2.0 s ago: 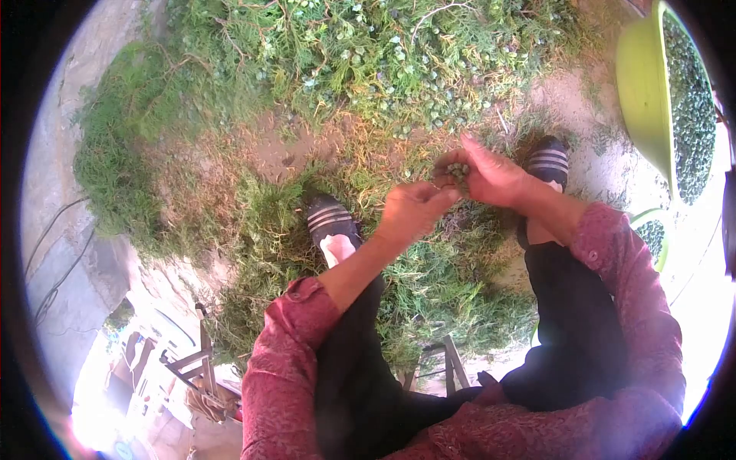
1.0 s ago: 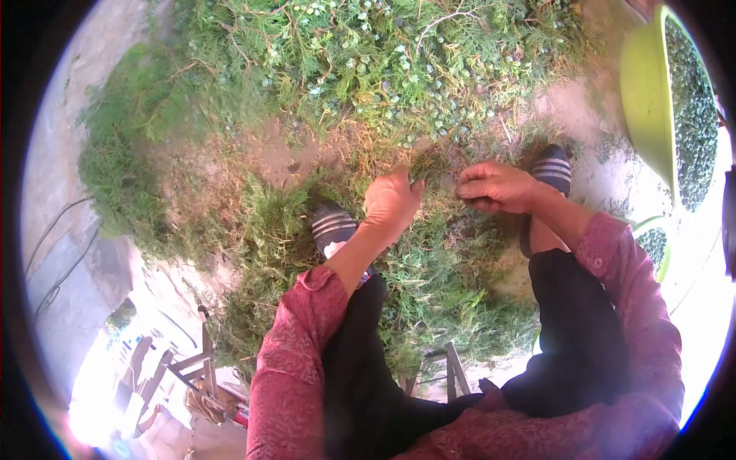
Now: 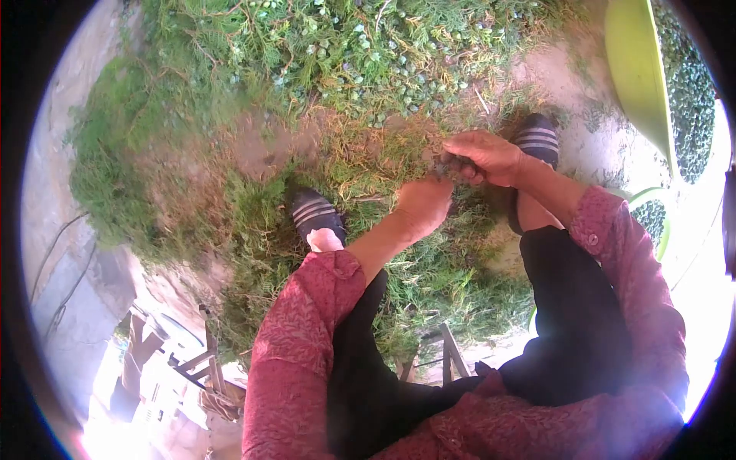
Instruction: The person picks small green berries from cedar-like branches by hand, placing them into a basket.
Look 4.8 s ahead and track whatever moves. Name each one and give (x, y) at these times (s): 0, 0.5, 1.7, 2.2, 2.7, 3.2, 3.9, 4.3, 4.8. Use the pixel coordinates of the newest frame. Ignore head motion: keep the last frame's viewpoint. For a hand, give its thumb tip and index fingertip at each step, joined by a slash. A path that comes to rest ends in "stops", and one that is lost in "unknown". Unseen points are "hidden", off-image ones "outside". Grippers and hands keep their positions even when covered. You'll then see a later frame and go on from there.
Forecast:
handful of green berries: (458, 164) (476, 165) hidden (459, 162) (480, 165) (472, 166) (458, 176) (456, 179) (459, 172)
left hand: (449, 204)/(440, 191) (433, 196)/(430, 191) (388, 127)/(381, 122) (452, 174)/(448, 150) (423, 181)/(428, 140) (394, 143)/(393, 130) (375, 145)/(368, 134) (372, 136)/(366, 131) (379, 139)/(371, 133)
right hand: (447, 143)/(448, 161) (457, 149)/(457, 160) (442, 177)/(449, 185) (453, 136)/(444, 152) (460, 147)/(464, 162) (458, 148)/(461, 162) (441, 159)/(445, 173) (437, 164)/(444, 177) (443, 155)/(446, 172)

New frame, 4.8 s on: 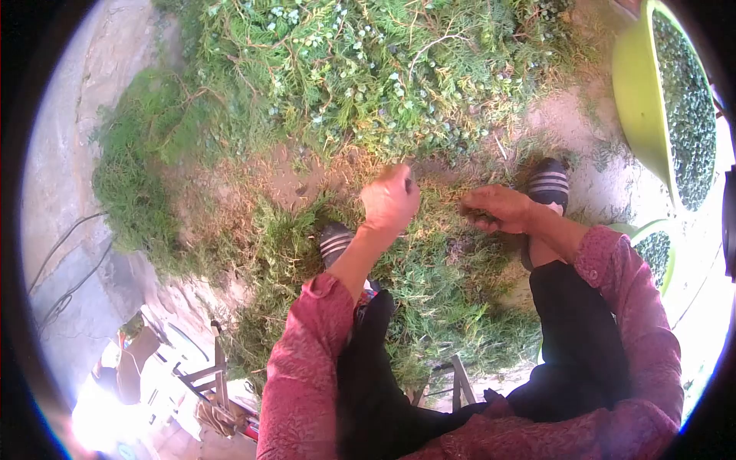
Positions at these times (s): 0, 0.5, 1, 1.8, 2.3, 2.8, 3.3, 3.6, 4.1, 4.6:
handful of green berries: (478, 214) (488, 211) (492, 206) hidden hidden hidden hidden hidden hidden hidden
green cedar sprig: hidden hidden hidden hidden hidden (416, 155) (422, 151) (459, 213) outside outside
left hand: (407, 180)/(401, 175) (457, 170)/(450, 165) (477, 194)/(472, 183) (398, 264)/(391, 256) (390, 259)/(382, 253) (395, 255)/(388, 250) (395, 258)/(387, 252) (383, 347)/(379, 325) outside outside
right hand: (465, 198)/(467, 213) (477, 195)/(476, 207) (486, 187)/(479, 192) (642, 290)/(654, 266) (416, 124)/(400, 79) (448, 198)/(430, 187) (476, 147)/(476, 148) (502, 240)/(520, 231) outside outside

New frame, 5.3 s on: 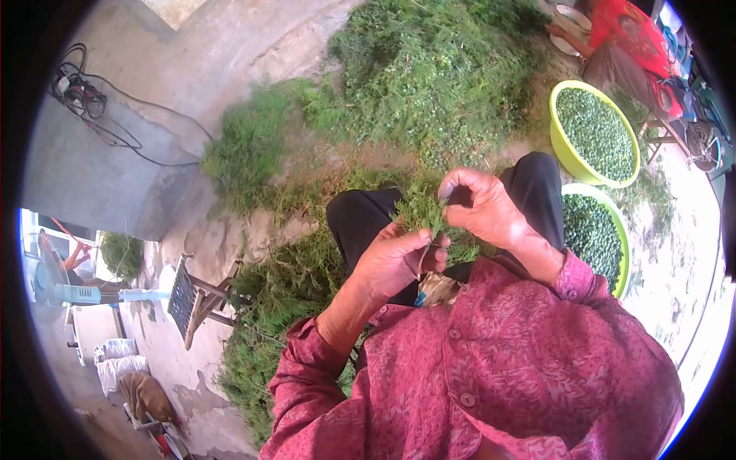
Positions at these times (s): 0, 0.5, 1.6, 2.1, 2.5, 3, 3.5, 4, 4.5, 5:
green cedar sprig: (421, 215) (408, 211) (393, 218) (403, 219) (403, 218) (399, 220) (411, 225) (412, 233) (418, 248) (426, 254)
handful of green berries: hidden hidden hidden (460, 238) (457, 241) (453, 245) (454, 177) hidden hidden hidden
left hand: (427, 228)/(433, 217) (416, 241)/(417, 224) (405, 243)/(405, 232) (410, 241)/(410, 236) (413, 245)/(414, 241) (396, 246)/(389, 241) (402, 237)/(406, 234) (398, 239)/(401, 242) (403, 260)/(409, 250) (414, 267)/(425, 256)
right hand: (447, 212)/(445, 202) (476, 159)/(478, 154) (418, 241)/(424, 237) (438, 219)/(435, 229) (419, 244)/(414, 232) (450, 221)/(450, 231) (428, 196)/(426, 189) (435, 194)/(437, 193) (432, 198)/(411, 204) (419, 228)/(408, 213)

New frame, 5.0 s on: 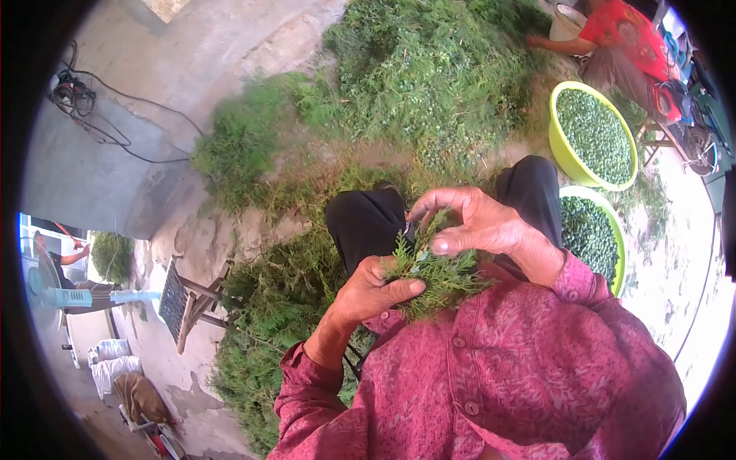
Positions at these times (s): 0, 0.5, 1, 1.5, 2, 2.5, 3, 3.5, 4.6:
green cedar sprig: (435, 269) (436, 282) (424, 278) (420, 285) (419, 282) (421, 284) (401, 271) (415, 260) (382, 240)
handful of green berries: hidden hidden (452, 253) (453, 245) (429, 242) (446, 245) (464, 249) hidden (471, 226)
left hand: (421, 283)/(433, 270) (414, 284)/(414, 292) (408, 277)/(415, 279) (404, 286)/(411, 289) (412, 268)/(410, 272) (415, 286)/(419, 290) (396, 283)/(404, 275) (407, 277)/(413, 260) (365, 249)/(376, 238)
right hand: (430, 243)/(415, 225) (437, 252)/(432, 239) (434, 239)/(412, 232) (439, 227)/(435, 233) (407, 270)/(413, 248) (419, 278)/(421, 268) (453, 242)/(443, 253) (422, 255)/(417, 252) (469, 206)/(458, 215)

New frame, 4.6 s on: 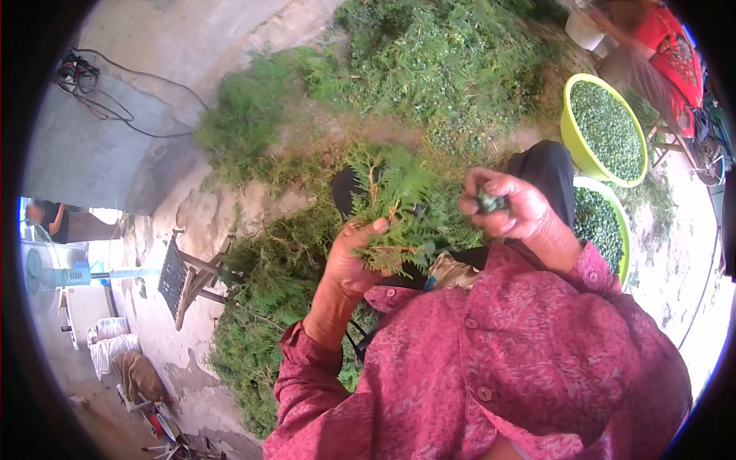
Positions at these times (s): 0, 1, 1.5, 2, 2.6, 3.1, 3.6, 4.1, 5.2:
green cedar sprig: (396, 212) (409, 210) (400, 207) (403, 205) (425, 147) (433, 83) (455, 151) (454, 171) (459, 168)
handful of green berries: (490, 202) (471, 208) (461, 236) (461, 221) hidden hidden hidden hidden hidden
left hand: (378, 220)/(389, 209) (373, 228)/(397, 230) (380, 221)/(401, 225) (390, 218)/(394, 226) (418, 167)/(417, 170) (425, 99)/(418, 97) (444, 158)/(446, 156) (444, 177)/(446, 174) (452, 176)/(453, 174)
right hand: (489, 181)/(477, 189) (452, 192)/(453, 194) (441, 215)/(415, 206) (447, 202)/(442, 195) (619, 240)/(621, 240) (571, 164)/(571, 171) (490, 153)/(487, 148) (488, 157)/(488, 155) (465, 154)/(465, 151)

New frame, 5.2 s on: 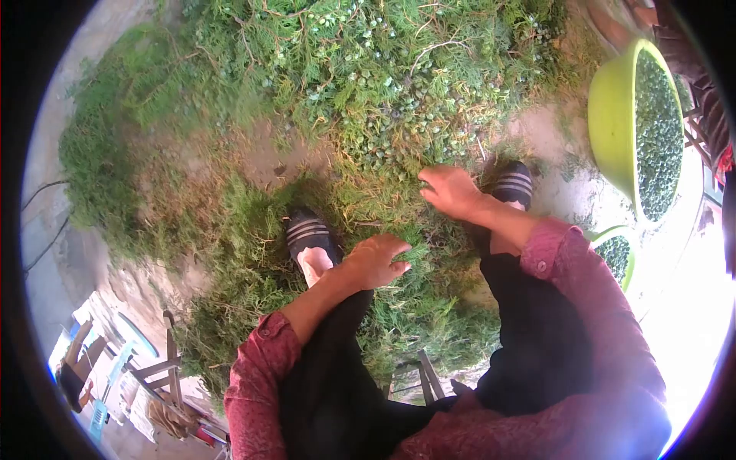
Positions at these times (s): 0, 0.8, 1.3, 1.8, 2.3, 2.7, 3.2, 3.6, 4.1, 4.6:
left hand: (407, 267)/(408, 248) (409, 268)/(409, 249) (414, 262)/(413, 239) (423, 211)/(418, 197) (420, 237)/(418, 233) (419, 260)/(421, 232) (422, 263)/(421, 240) (423, 264)/(419, 244) (411, 275)/(420, 247) (400, 299)/(401, 279)
right hand: (428, 190)/(427, 179) (441, 161)/(450, 153) (457, 166)/(455, 169) (437, 174)/(417, 200) (459, 210)/(455, 212) (440, 175)/(447, 168) (480, 142)/(477, 143) (454, 191)/(451, 178) (465, 146)/(476, 134) (490, 145)/(490, 149)

